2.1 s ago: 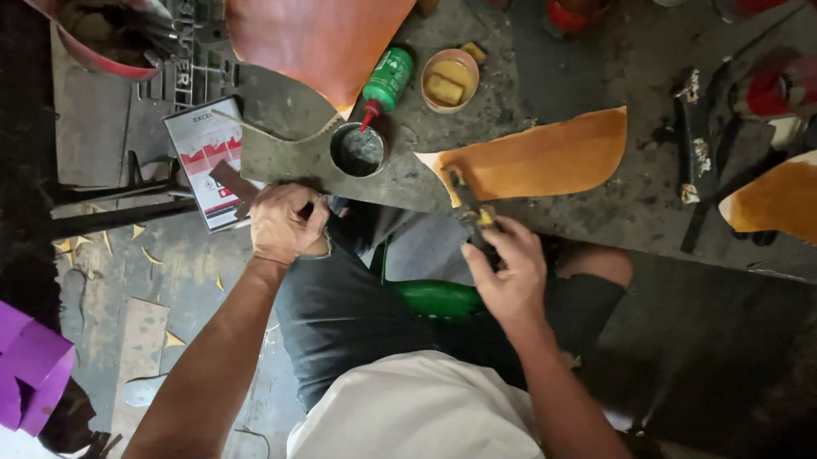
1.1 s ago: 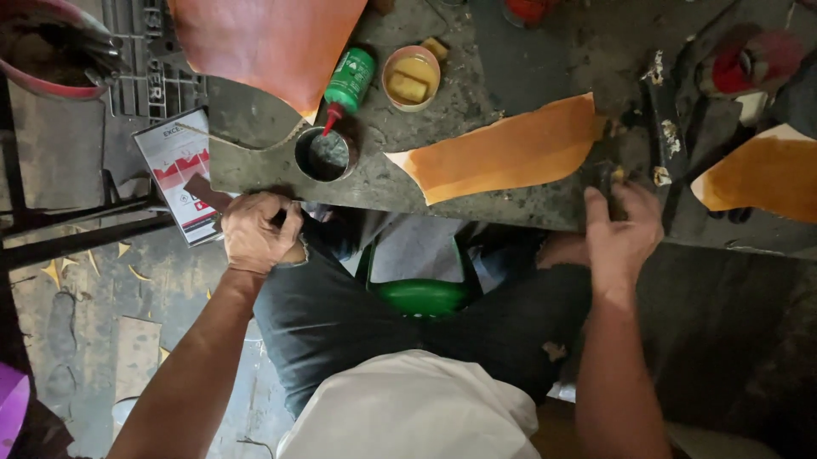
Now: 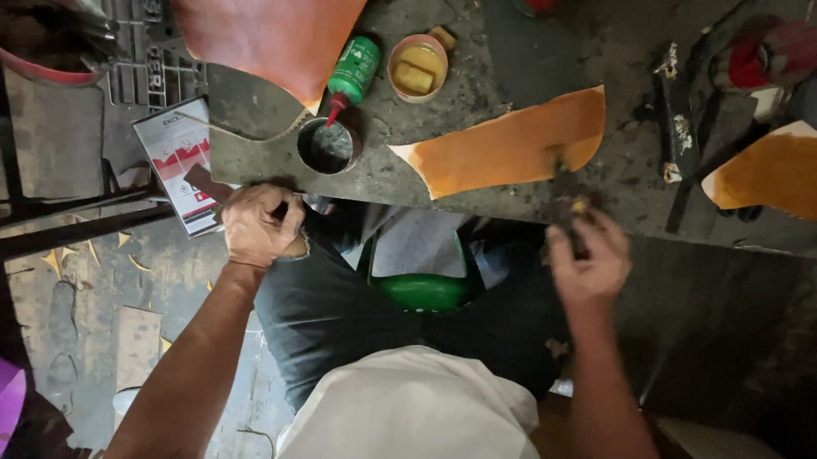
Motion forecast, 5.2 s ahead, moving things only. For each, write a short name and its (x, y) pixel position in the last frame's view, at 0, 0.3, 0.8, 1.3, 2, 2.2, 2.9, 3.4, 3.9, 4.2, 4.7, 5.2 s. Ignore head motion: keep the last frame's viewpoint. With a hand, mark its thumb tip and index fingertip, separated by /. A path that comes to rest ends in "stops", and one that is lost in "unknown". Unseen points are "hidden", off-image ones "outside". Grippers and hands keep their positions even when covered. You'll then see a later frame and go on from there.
pliers gripping a dye sponge: (567, 201) (619, 189) (457, 229) (563, 216) (459, 216) (475, 202) (636, 158) (617, 177) (643, 237) (621, 258) (614, 257) (680, 320)
long orange leather piece with pointed tip: (511, 148) (511, 148) (511, 148) (511, 148) (511, 148) (511, 148) (511, 148) (511, 148) (516, 147) (514, 145) (505, 86) (498, 85)
left hand: (300, 196)/(292, 203) (299, 198)/(288, 208) (299, 197)/(291, 203) (301, 197)/(292, 201) (299, 197)/(290, 202) (301, 198)/(294, 203) (300, 198)/(287, 211) (306, 199)/(299, 204) (453, 207)/(457, 133) (449, 196)/(466, 131) (451, 158)/(451, 106) (737, 216)/(810, 146)
right hand: (549, 230)/(570, 223) (597, 214)/(621, 206) (456, 259)/(466, 246) (550, 243)/(569, 237) (454, 244)/(469, 234) (466, 231)/(481, 220) (614, 186)/(635, 176) (599, 196)/(621, 190) (617, 257)/(634, 258) (594, 277)/(609, 275) (589, 277)/(604, 272) (647, 338)/(656, 335)

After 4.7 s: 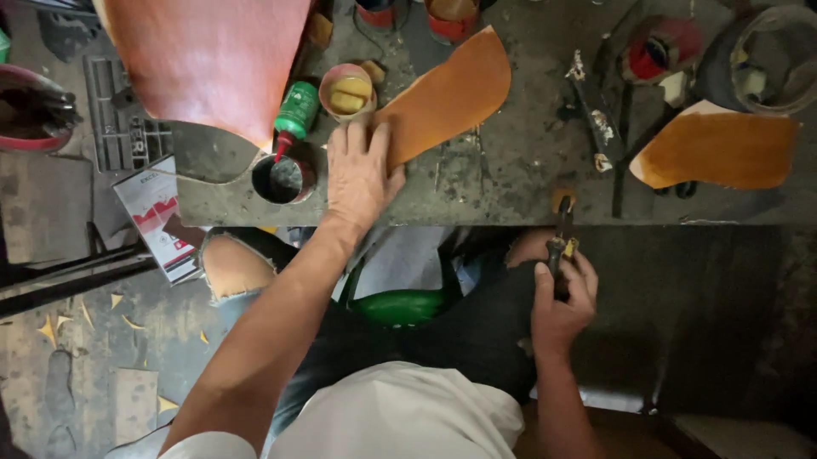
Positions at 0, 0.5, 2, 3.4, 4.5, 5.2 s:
pliers gripping a dye sponge: (562, 244) (637, 296) (643, 25) (664, 222) outside (525, 101)
shorter rounded orange leather piece: (719, 148) (721, 147) (480, 184) (505, 196) (491, 180) (485, 182)
left hand: (396, 173)/(385, 126) (668, 191)/(709, 118) (485, 224)/(481, 211) (565, 174)/(565, 171) (424, 220)/(432, 194) (320, 250)/(310, 234)
right hand: (543, 266)/(556, 259) (610, 318)/(618, 315) (633, 93)/(649, 93) (637, 243)/(630, 241) (479, 3)/outside (531, 118)/(532, 124)

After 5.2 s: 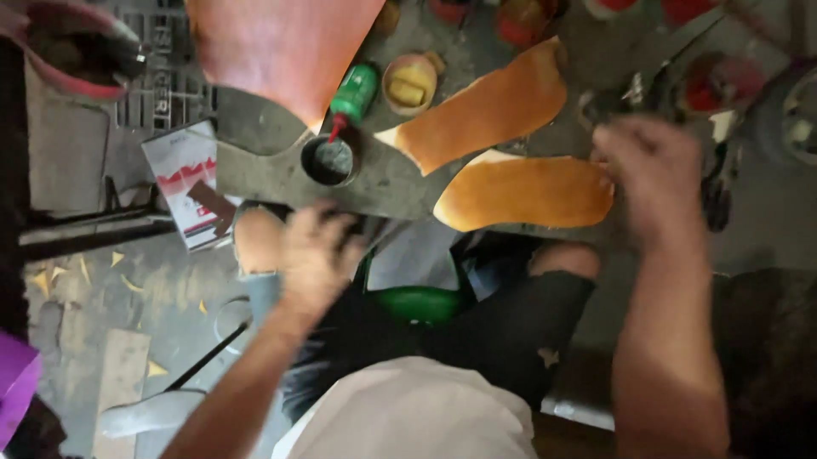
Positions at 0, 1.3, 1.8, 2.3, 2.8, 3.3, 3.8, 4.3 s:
pliers gripping a dye sponge: (597, 117) (499, 210) (571, 209) (621, 230) (468, 239) (553, 226) (573, 239) (480, 244)
left hand: (360, 237)/(351, 220) (298, 245)/(290, 234) stops
right hand: (602, 135)/(600, 141) (494, 234)/(509, 224) (558, 229)/(575, 226) (606, 252)/(622, 256) (464, 265)/(480, 255) (538, 253)/(556, 249) (552, 270)/(570, 268) (472, 272)/(487, 265)

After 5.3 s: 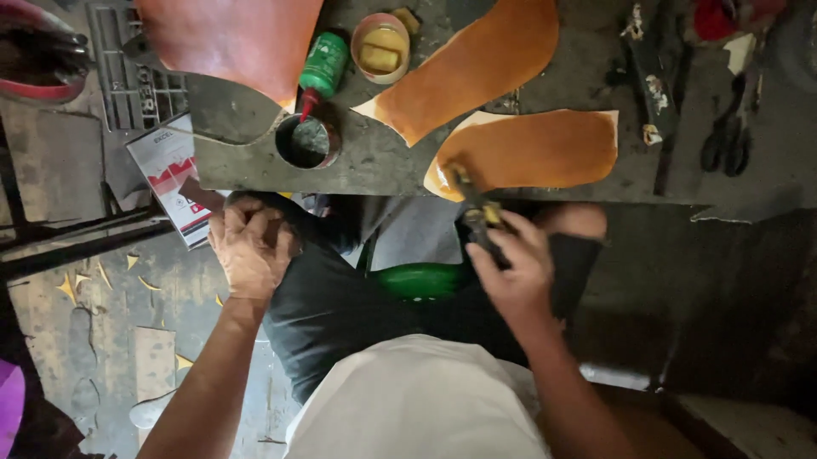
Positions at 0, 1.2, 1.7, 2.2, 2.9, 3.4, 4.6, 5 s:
pliers gripping a dye sponge: (476, 210) (485, 219) (541, 218) (648, 220) (636, 235) (647, 200) (624, 176) (650, 210)
left hand: (286, 227)/(278, 218) (288, 227)/(280, 217) (289, 229)/(280, 218) (399, 224)/(404, 214) (593, 144)/(616, 121) (604, 101)/(607, 83) (423, 164)/(425, 167) (319, 198)/(312, 205)
right hand: (470, 245)/(488, 235) (480, 252)/(496, 243) (529, 249)/(548, 242) (623, 241)/(642, 243) (618, 262)/(623, 259) (627, 228)/(639, 220) (604, 197)/(622, 199) (625, 232)/(645, 235)

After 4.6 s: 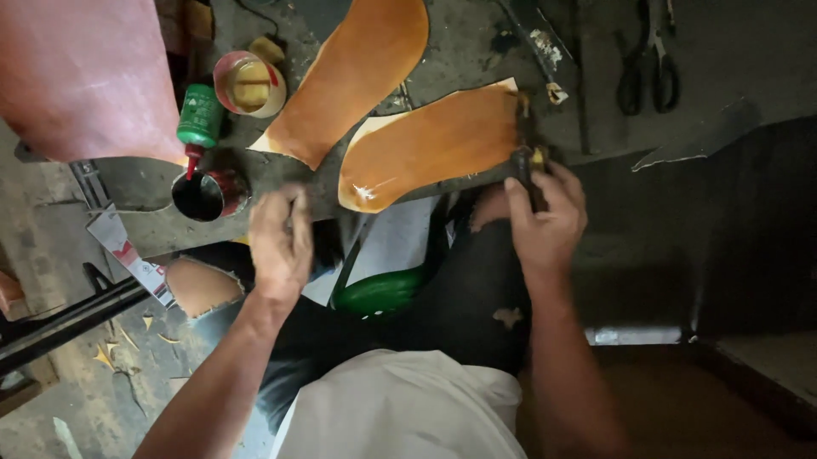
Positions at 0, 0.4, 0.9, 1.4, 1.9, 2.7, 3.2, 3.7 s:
pliers gripping a dye sponge: (526, 150) (559, 182) (536, 167) (542, 166) (514, 177) (377, 196) (507, 145) (352, 225)
left hand: (300, 198)/(307, 198) (229, 249)/(230, 255) (212, 257)/(206, 262) (215, 253)/(211, 258) (215, 251)/(207, 269) (207, 261)/(210, 254) (211, 257)/(211, 253) (200, 264)/(207, 255)
right hand: (511, 178)/(532, 175) (540, 210)/(561, 209) (518, 195)/(541, 190) (526, 193)/(549, 187) (505, 210)/(521, 201) (379, 226)/(389, 212) (489, 172)/(513, 166) (357, 252)/(364, 237)

